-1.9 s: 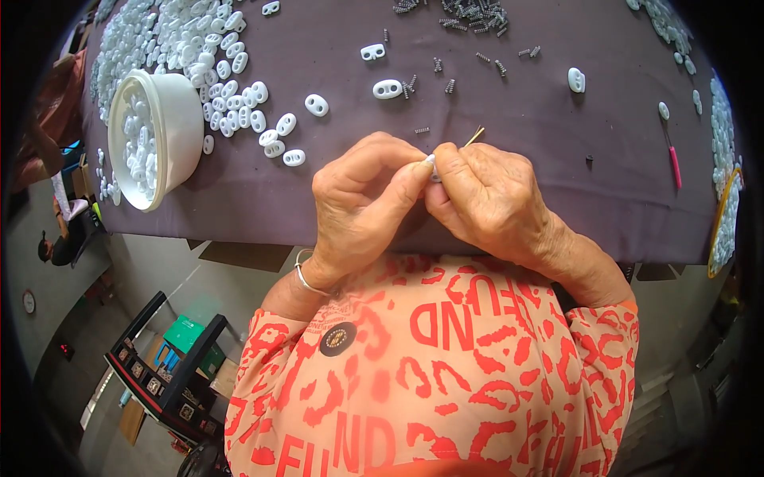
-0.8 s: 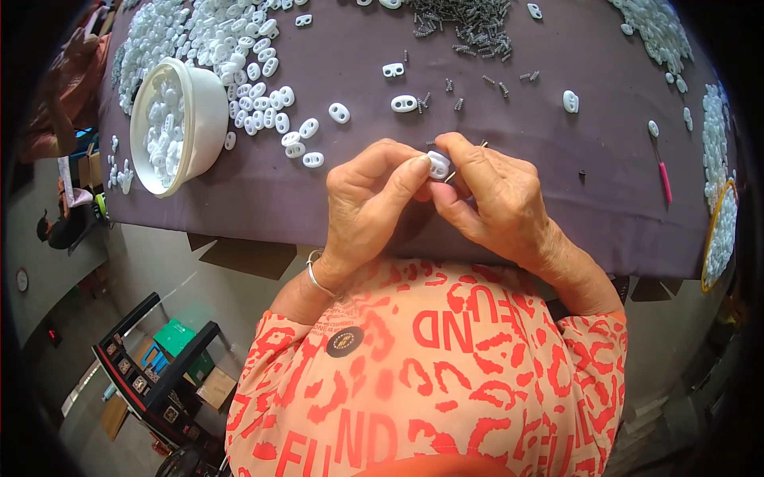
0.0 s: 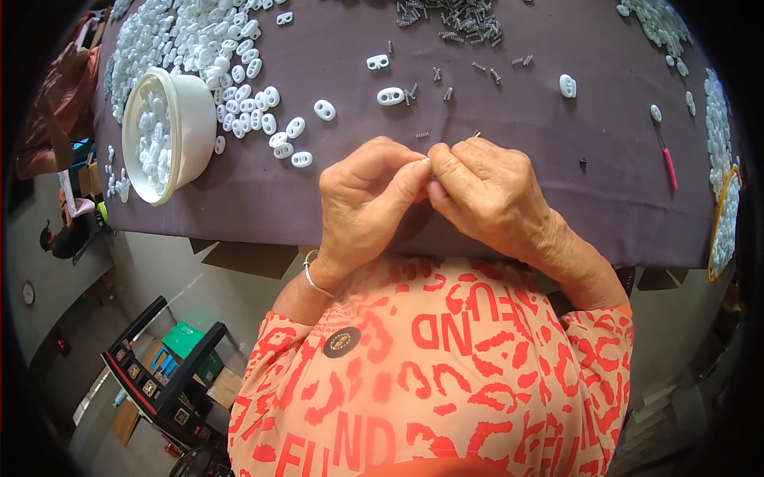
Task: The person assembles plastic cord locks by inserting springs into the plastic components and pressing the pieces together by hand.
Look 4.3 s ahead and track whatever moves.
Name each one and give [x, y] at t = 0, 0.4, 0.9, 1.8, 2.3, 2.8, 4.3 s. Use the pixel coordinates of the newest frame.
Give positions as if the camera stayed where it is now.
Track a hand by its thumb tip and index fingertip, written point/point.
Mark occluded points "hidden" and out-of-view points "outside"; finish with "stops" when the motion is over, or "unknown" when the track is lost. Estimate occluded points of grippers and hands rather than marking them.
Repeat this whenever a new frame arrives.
white oval cord lock: [429, 163] [425, 157] [432, 167] [396, 139] hidden hidden [449, 147]
thin pointed pick: [476, 136] [446, 167] hidden hidden hidden hidden hidden
left hand: [422, 166]/[425, 166] [410, 157]/[420, 159] [408, 163]/[420, 167] [379, 136]/[385, 144] [379, 117]/[385, 123] [398, 127]/[401, 137] [448, 150]/[451, 149]
right hand: [441, 178]/[434, 147] [437, 174]/[434, 119] [438, 176]/[435, 142] [412, 160]/[423, 133] [418, 145]/[426, 123] [425, 150]/[430, 129] [462, 157]/[458, 118]

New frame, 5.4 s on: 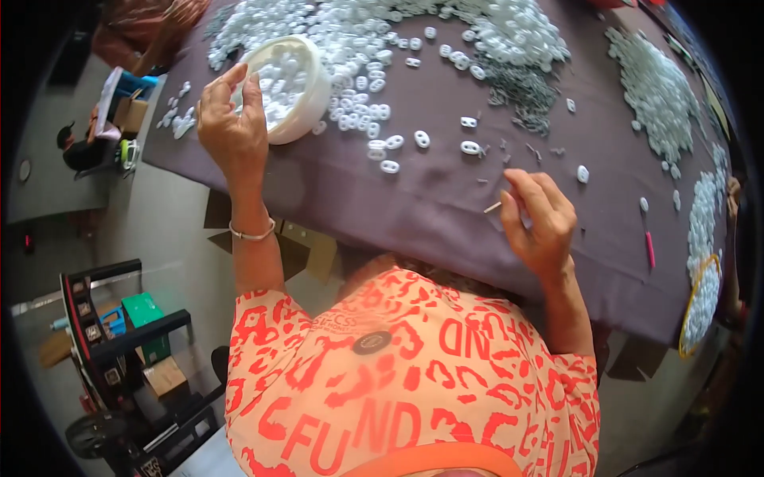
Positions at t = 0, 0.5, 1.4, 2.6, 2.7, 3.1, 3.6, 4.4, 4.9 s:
white two-hole cord lock plunger: [468, 122] [468, 122] [468, 122] [468, 122] [468, 122] [474, 125] [493, 142] [496, 149] [506, 163]
white oval cord lock shell: [421, 140] [432, 140] hidden [443, 125] stops
white oval cord lock shell: [470, 148] [470, 148] [474, 153] [442, 141] stops
left hand: [261, 76]/[253, 68] [429, 147]/[425, 131] [472, 159]/[473, 148] [423, 105]/[424, 96] [416, 102]/[415, 91] [459, 132]/[460, 117] [482, 141]/[482, 137] [477, 159]/[488, 148] [485, 174]/[502, 166]
right hand: [516, 191]/[515, 169] [522, 189]/[523, 172] [502, 175]/[500, 159] [504, 166]/[503, 157] [502, 172]/[499, 161] [507, 171]/[503, 156] [514, 167]/[518, 159] [514, 171]/[510, 162] [507, 174]/[499, 170]

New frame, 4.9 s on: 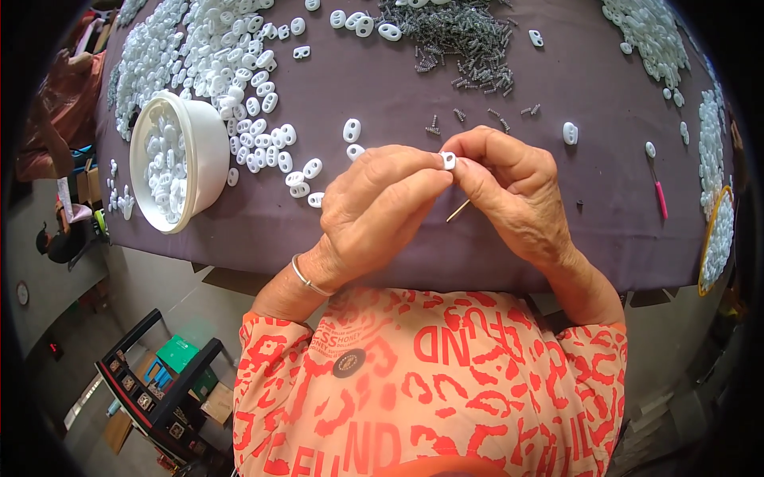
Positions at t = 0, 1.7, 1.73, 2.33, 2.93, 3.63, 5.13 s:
white two-hole cord lock plunger: [448, 160] [473, 148] [481, 139] [472, 149] [461, 167] [453, 168] [451, 157]
left hand: [426, 176]/[441, 170] [438, 174]/[437, 162] [430, 166]/[426, 155] [426, 163]/[425, 155] [428, 170]/[415, 137] [431, 175]/[419, 144] [430, 166]/[431, 157]
right hand: [455, 165]/[446, 158] [483, 146]/[473, 134] [491, 137]/[480, 126] [479, 145]/[472, 139] [470, 169]/[464, 166] [464, 169]/[463, 168] [460, 155]/[452, 156]

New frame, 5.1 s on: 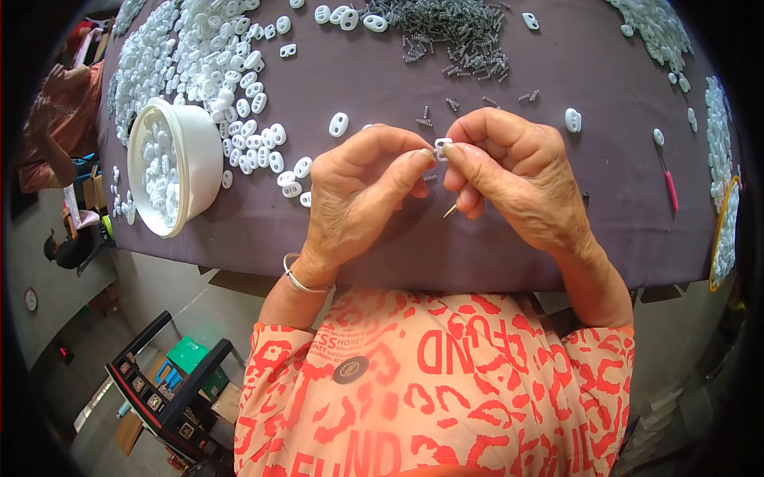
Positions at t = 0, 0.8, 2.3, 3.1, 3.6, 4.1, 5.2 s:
left hand: [423, 159]/[424, 151] [428, 158]/[430, 148] [426, 157]/[427, 150] [420, 151]/[428, 143] [428, 155]/[430, 149] [426, 152]/[430, 148] [419, 142]/[421, 143]
right hand: [453, 147]/[446, 148] [455, 145]/[447, 146] [459, 149]/[456, 155] [458, 146]/[460, 151] [456, 149]/[461, 154] [454, 147]/[455, 153] [446, 149]/[446, 151]

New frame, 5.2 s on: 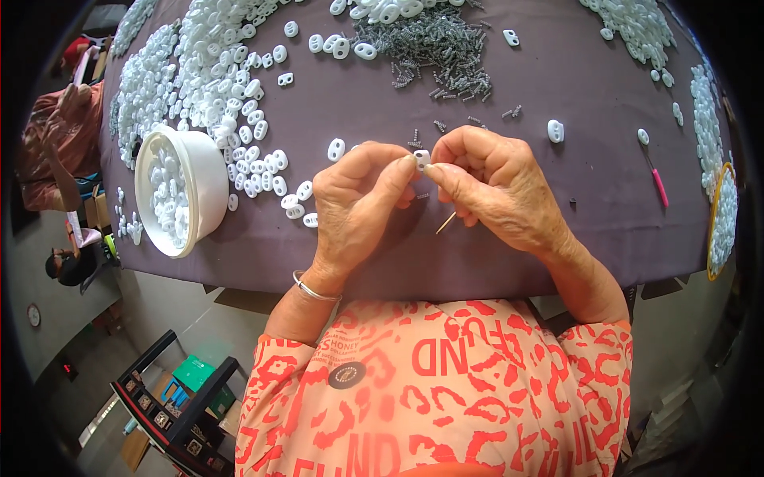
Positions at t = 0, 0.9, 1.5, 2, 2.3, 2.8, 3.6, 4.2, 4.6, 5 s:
white two-hole cord lock plunger: [421, 159] [433, 164] [443, 168] [452, 145] [443, 152] [439, 153] [432, 175] [429, 178] stops
white oval cord lock shell: [337, 149] [337, 149] [337, 149] [337, 149] [341, 144] [324, 136] [402, 182] [418, 183] stops
small metal spring: hidden hidden hidden [437, 148] [429, 155] [425, 155] [418, 178] hidden hidden hidden
left hand: [409, 162]/[411, 163] [418, 175]/[420, 165] [426, 172]/[427, 173] [309, 142]/[297, 137] [344, 154]/[331, 140] [330, 134]/[319, 120] [379, 175]/[391, 157] [402, 179]/[407, 165] [408, 177]/[409, 168] [409, 181]/[409, 169]
right hand: [434, 167]/[435, 169] [443, 162]/[445, 169] [447, 171]/[451, 175] [456, 150]/[458, 158] [448, 156]/[450, 160] [444, 156]/[446, 157] [441, 176]/[448, 180] [442, 176]/[444, 180] [439, 175]/[442, 181] [440, 180]/[443, 187]

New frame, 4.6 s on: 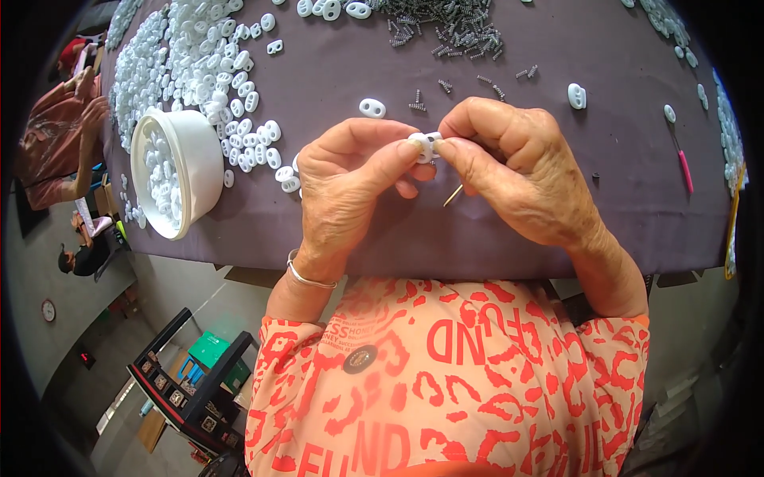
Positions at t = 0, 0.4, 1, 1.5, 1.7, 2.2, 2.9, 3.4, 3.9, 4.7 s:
thin pointed pick: [454, 196] [452, 196] [451, 195] [451, 199] [448, 204] [448, 203] hidden hidden hidden [463, 183]
white oval cord lock shell: [421, 148] [423, 149] [422, 132] [443, 138] [439, 142] [441, 148] [438, 154] [431, 150] [431, 149] [436, 145]
left hand: [411, 143]/[413, 133] [411, 148]/[412, 134] [408, 137]/[405, 124] [417, 138]/[431, 136] [418, 140]/[433, 143] [426, 147]/[438, 144] [430, 159]/[434, 154] [423, 157]/[429, 150] [423, 156]/[429, 150] [413, 141]/[432, 143]
right hand: [446, 140]/[450, 148] [447, 146]/[450, 154] [433, 143]/[438, 131] [448, 151]/[449, 127] [448, 156]/[451, 132] [451, 161]/[458, 144] [450, 169]/[449, 138] [444, 168]/[444, 143] [440, 167]/[444, 149] [446, 151]/[441, 119]

